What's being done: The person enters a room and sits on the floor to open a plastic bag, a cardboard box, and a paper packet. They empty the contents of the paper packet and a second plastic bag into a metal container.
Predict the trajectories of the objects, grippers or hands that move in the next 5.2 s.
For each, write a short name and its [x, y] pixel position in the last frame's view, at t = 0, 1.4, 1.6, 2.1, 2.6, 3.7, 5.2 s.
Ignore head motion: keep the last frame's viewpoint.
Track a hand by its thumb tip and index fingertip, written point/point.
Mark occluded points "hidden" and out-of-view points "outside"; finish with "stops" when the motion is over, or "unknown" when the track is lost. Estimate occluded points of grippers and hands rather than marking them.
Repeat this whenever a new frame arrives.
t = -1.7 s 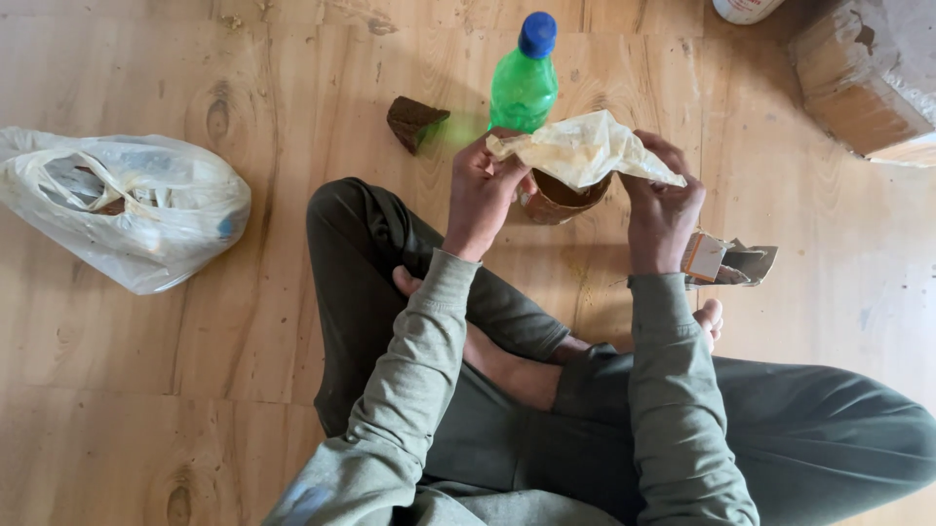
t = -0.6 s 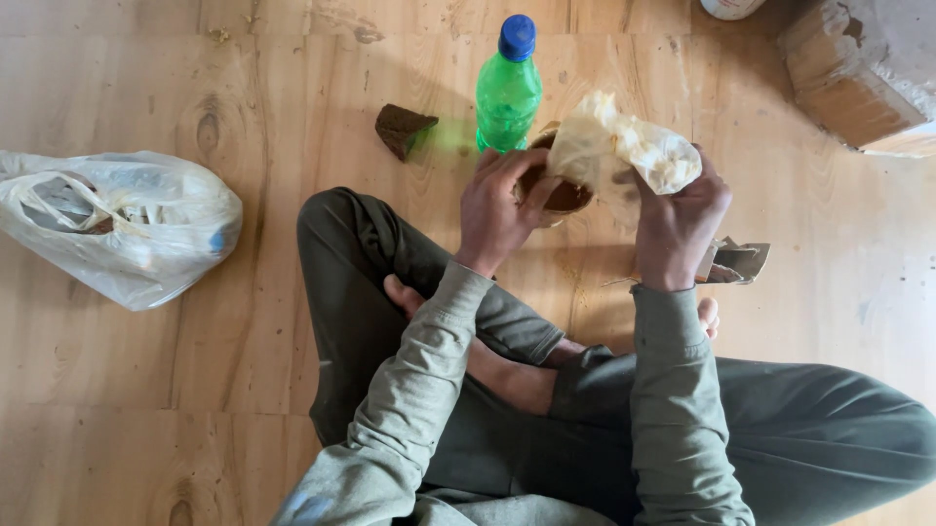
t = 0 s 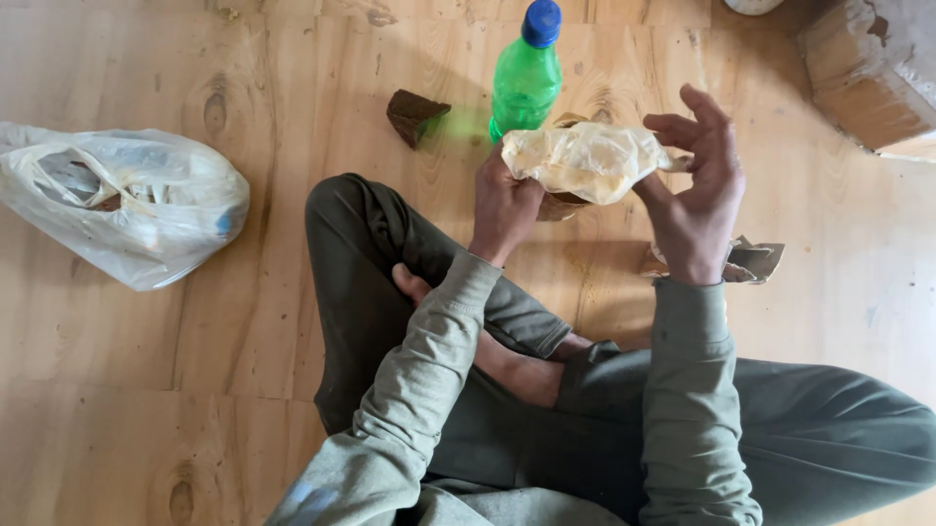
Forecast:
small yellow-stained plastic pouch: [588, 159] [577, 163] [581, 146] [594, 137] [713, 139] [819, 264] [754, 297]
orange and green cardboard box: [743, 262] [743, 262] [743, 262] [743, 262] [743, 262] [743, 262] [720, 242]
left hand: [543, 165]/[551, 151] [519, 158]/[522, 139] [548, 170]/[524, 120] [539, 154]/[528, 133] [649, 217]/[669, 173] [715, 260]/[721, 227] [672, 247]/[696, 194]
right hand: [624, 157]/[678, 96] [645, 157]/[649, 143] [643, 156]/[648, 144] [648, 153]/[649, 140] [684, 183]/[723, 131] [827, 263]/[843, 253] [759, 308]/[766, 264]

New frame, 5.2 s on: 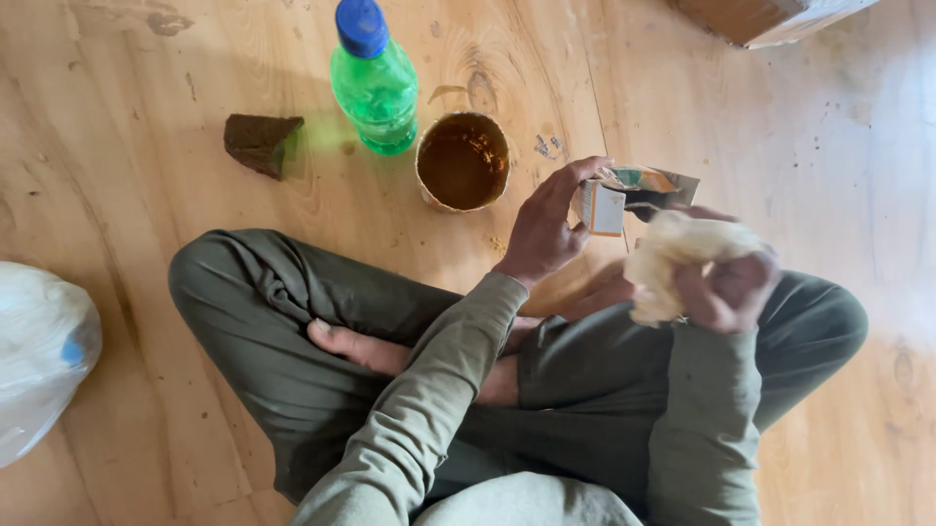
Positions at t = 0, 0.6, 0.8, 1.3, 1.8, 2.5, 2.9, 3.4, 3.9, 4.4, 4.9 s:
small yellow-stained plastic pouch: [684, 260] [603, 259] [595, 277] [602, 266] [633, 302] [508, 163] [504, 187] [532, 178] [558, 163] [540, 175] [548, 170]
orange and green cardboard box: [636, 197] [628, 196] [612, 212] [612, 207] [614, 208] [439, 125] [428, 154] [441, 153] [446, 143] [477, 112] [483, 118]
left hand: [593, 217]/[603, 163] [612, 211]/[612, 161] [593, 179]/[598, 169] [587, 180]/[601, 172] [533, 278]/[524, 198] [398, 204]/[330, 148] [411, 203]/[338, 153] [429, 183]/[377, 122] [457, 176]/[422, 102] [483, 152]/[451, 77] [484, 157]/[477, 98]
right hand: [691, 270]/[687, 224] [619, 242]/[623, 201] [599, 268]/[589, 236] [614, 266]/[599, 229] [656, 298]/[642, 240] [526, 162]/[505, 144] [510, 181]/[499, 176] [531, 170]/[535, 116] [557, 154]/[559, 113] [545, 164]/[536, 120] [555, 160]/[554, 125]

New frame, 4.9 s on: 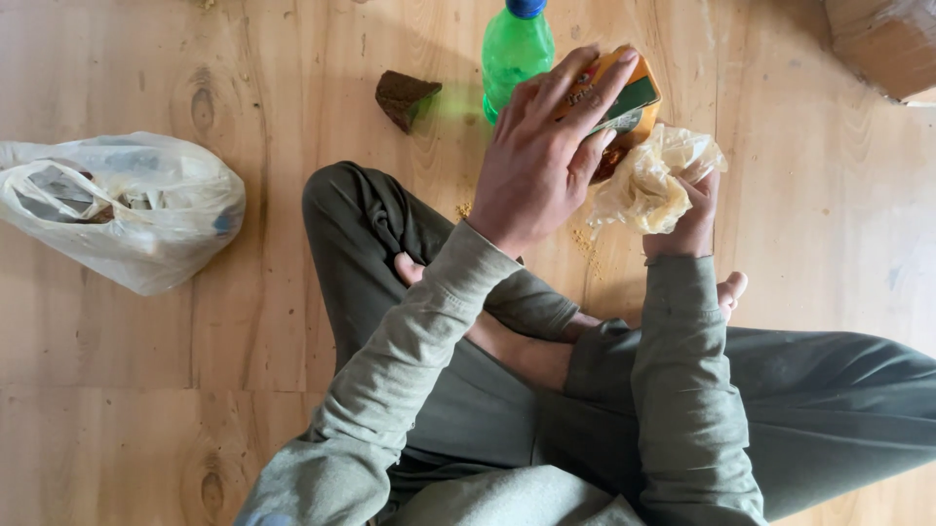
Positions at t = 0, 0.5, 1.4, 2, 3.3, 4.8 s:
small yellow-stained plastic pouch: [658, 180] [668, 177] [681, 170] outside [718, 207] hidden
orange and green cardboard box: [617, 96] [625, 99] [611, 111] [707, 200] [693, 216] [743, 205]
left hand: [608, 132]/[623, 66] [604, 140]/[625, 87] [592, 150]/[619, 104] [646, 214]/[666, 216] [652, 208]/[662, 188] [551, 193]/[562, 194]
right hand: [668, 170]/[676, 138] [685, 166]/[693, 140] [714, 155]/[701, 123] outside [722, 226]/[723, 204] [628, 193]/[712, 114]

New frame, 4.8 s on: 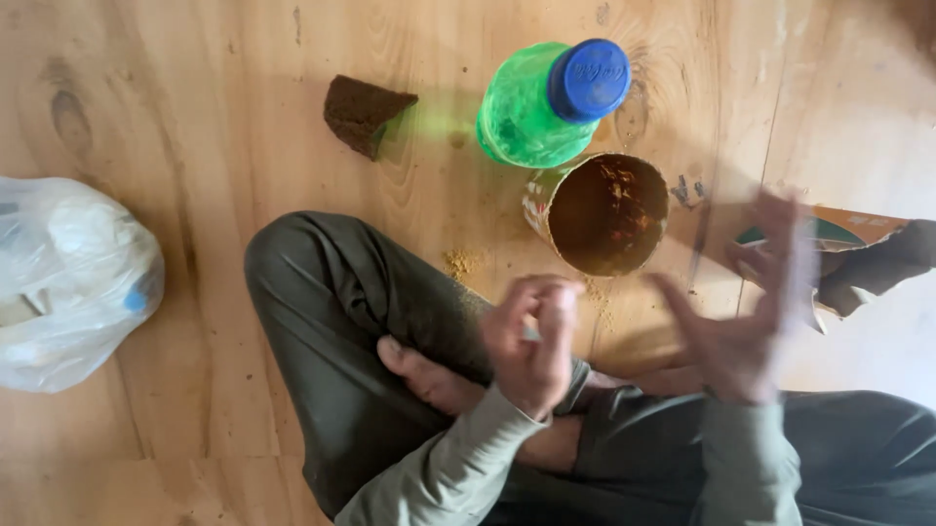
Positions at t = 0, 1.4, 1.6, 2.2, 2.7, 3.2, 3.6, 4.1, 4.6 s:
white plastic carrier bag: [70, 278] [70, 278] [26, 268] [156, 351] [182, 332] [197, 317] [149, 352] [116, 394] [116, 394]
white packet with red and blue print: hidden hidden hidden hidden [214, 381] [214, 381] [163, 411] [152, 437] outside
left hand: [568, 292]/[580, 285] outside outside outside [243, 453]/[199, 447] [282, 438]/[270, 442] [209, 450]/[158, 444] [100, 495]/[109, 488] outside
right hand: [662, 275]/[796, 202] [469, 319]/[466, 295] [372, 385]/[370, 367] [155, 354]/[164, 336] [170, 369]/[175, 349] [187, 350]/[198, 338] [200, 402]/[159, 377] [220, 448]/[171, 403] [45, 500]/[55, 480]

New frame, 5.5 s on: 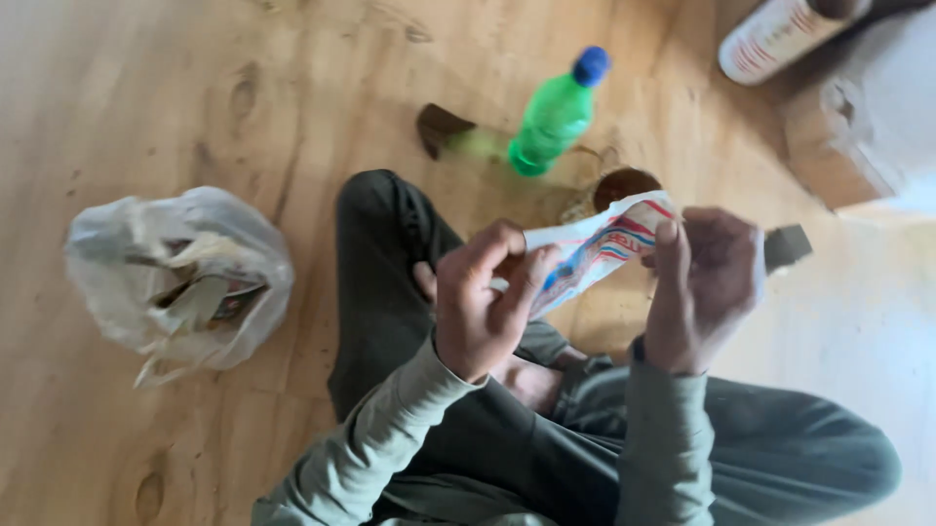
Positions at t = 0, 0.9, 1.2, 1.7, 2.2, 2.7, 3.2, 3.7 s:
white packet with red and blue print: [597, 251] [728, 327] [735, 310] [703, 292] [696, 271] [688, 253] [684, 250] [677, 249]
left hand: [547, 249]/[529, 260] [667, 315]/[648, 249] [688, 346]/[692, 308] [656, 322]/[680, 296] [666, 290]/[683, 269] [659, 275]/[679, 265] [663, 269]/[676, 238] [652, 256]/[664, 236]
right hand: [658, 231]/[676, 238] [705, 329]/[742, 299] [748, 319]/[751, 302] [737, 233]/[749, 210] [715, 223]/[721, 206] [709, 208]/[715, 192] [704, 206]/[707, 189] [700, 200]/[707, 186]

